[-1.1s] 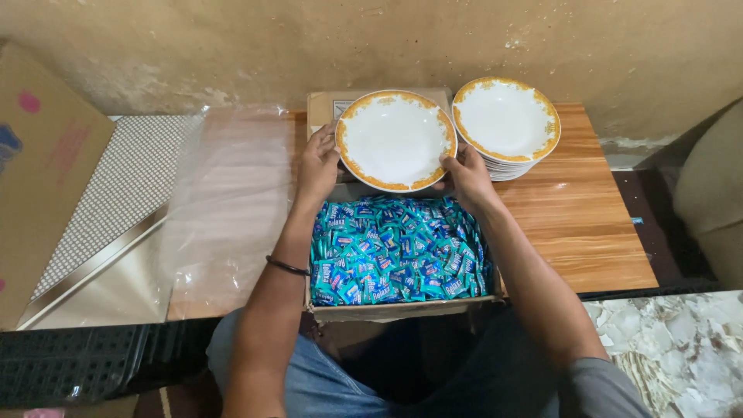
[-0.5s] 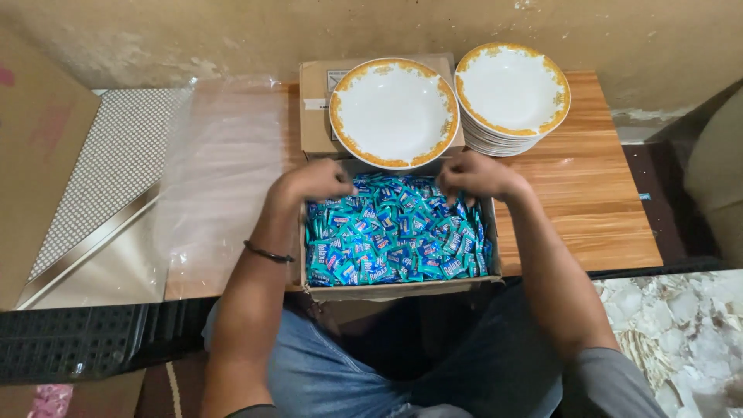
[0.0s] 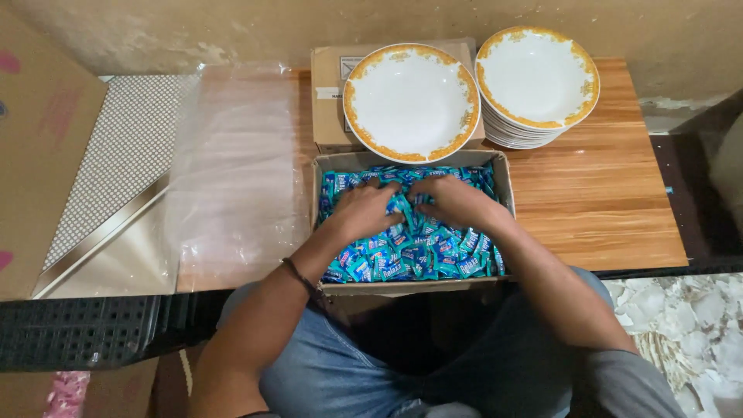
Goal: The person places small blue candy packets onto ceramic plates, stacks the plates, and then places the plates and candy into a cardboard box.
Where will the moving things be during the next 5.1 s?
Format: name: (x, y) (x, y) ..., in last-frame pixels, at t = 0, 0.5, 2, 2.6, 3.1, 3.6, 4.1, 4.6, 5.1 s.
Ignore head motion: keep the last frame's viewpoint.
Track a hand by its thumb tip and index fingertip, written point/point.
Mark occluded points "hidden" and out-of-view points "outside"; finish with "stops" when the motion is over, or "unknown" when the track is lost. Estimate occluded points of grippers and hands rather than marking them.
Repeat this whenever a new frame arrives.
blue candy packet: hidden (446, 164) (417, 112) (425, 88) stops
blue candy packet: hidden hidden hidden hidden (418, 117) (425, 114) (427, 100) stops
blue candy packet: hidden hidden (376, 181) (357, 168) (379, 115) (392, 95) (387, 86) stops
left hand: (403, 216)/(398, 190) (383, 195)/(391, 186) (379, 189)/(386, 179) (369, 177)/(373, 163) (373, 115)/(384, 96) (397, 136)/(400, 113) (395, 152)/(385, 155) (384, 216)/(372, 177) (386, 199)/(388, 192)
right hand: (421, 208)/(405, 193) (438, 176)/(432, 164) (421, 153)/(413, 143) (436, 134)/(435, 87) (440, 136)/(434, 90) (435, 141)/(427, 135) (449, 137)/(462, 147) (438, 204)/(433, 180) (427, 191)/(421, 185)

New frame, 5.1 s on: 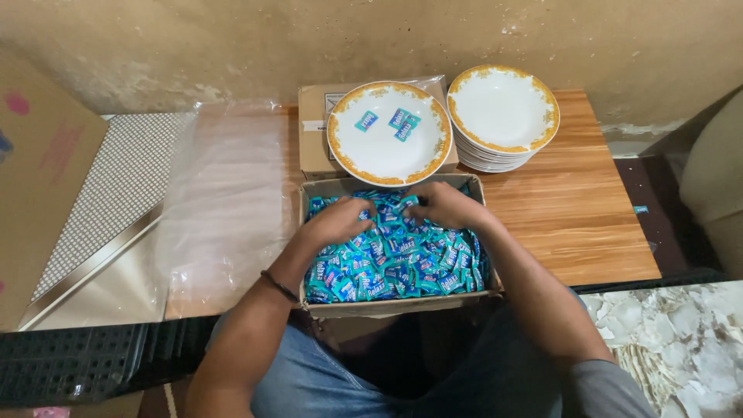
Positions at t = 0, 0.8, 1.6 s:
blue candy packet: (409, 204) (427, 157) (400, 154)
left hand: (370, 223)/(373, 217) (349, 210)/(365, 205) (347, 229)/(341, 224)
right hand: (409, 215)/(404, 209) (417, 167)/(433, 175) (412, 156)/(412, 136)

